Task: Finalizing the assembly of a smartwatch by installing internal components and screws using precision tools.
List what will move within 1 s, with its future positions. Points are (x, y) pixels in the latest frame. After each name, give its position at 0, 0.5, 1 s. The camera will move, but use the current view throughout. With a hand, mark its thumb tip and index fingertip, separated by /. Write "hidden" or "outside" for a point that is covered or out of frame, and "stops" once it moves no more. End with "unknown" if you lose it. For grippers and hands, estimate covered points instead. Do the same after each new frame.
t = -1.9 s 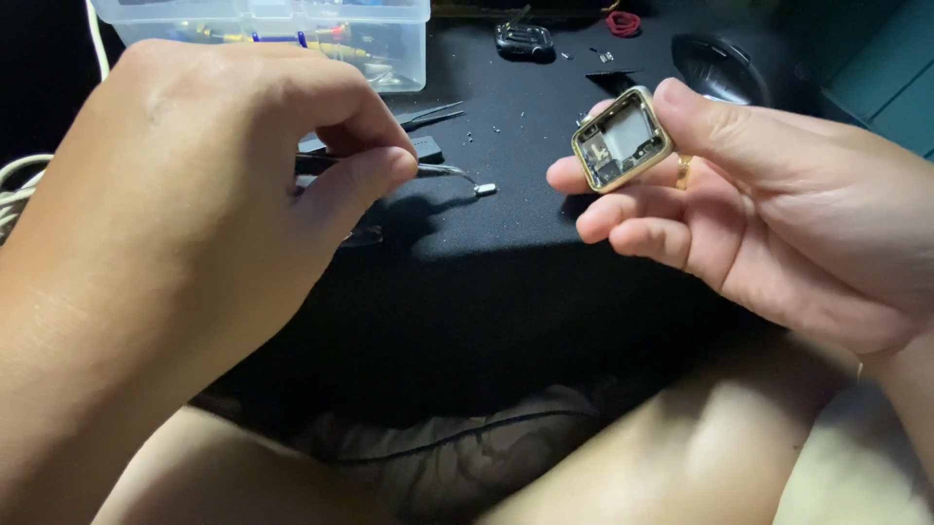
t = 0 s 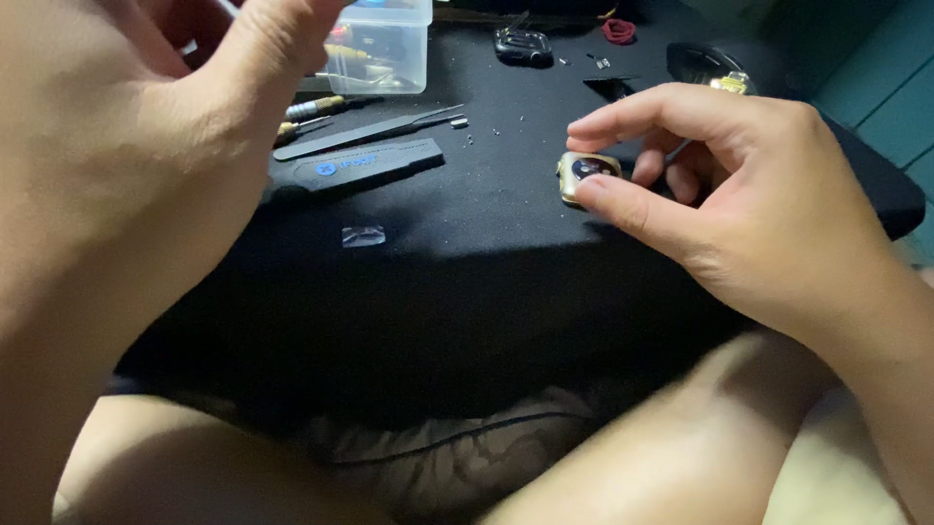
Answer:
gold smartwatch case: (588, 176) (574, 193) hidden
right hand: (577, 193)/(569, 144) (549, 134)/(549, 84) (541, 221)/(519, 189)

